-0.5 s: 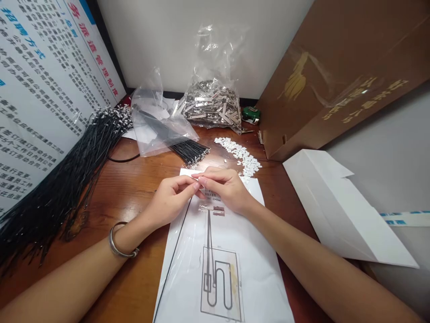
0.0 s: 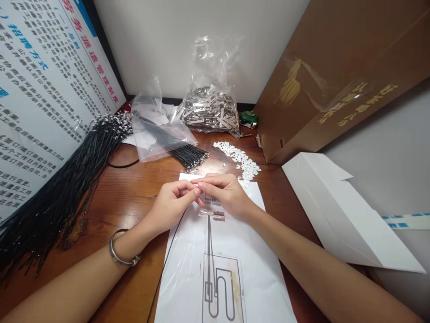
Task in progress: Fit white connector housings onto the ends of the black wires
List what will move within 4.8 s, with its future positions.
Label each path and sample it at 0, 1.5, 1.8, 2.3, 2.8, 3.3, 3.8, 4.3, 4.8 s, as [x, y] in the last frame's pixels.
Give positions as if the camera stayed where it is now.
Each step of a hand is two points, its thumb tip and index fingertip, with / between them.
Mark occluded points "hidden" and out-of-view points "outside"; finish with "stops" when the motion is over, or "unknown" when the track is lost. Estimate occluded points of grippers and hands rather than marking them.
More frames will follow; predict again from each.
thin black wire: [167, 256] [167, 267] [167, 265] [165, 270] [168, 259] [168, 259] [176, 225] stops
left hand: [203, 189]/[202, 200] [205, 186]/[204, 193] [204, 185]/[202, 188] [198, 176]/[197, 180] [201, 175]/[199, 178] [202, 175]/[200, 179] [206, 175]/[202, 180] stops
right hand: [198, 185]/[190, 187] [227, 162]/[223, 166] [206, 171]/[205, 173] [200, 181]/[202, 178] [200, 178]/[201, 174] [200, 175]/[200, 173] [203, 170]/[204, 171] [204, 173]/[207, 170] [202, 175]/[202, 173]

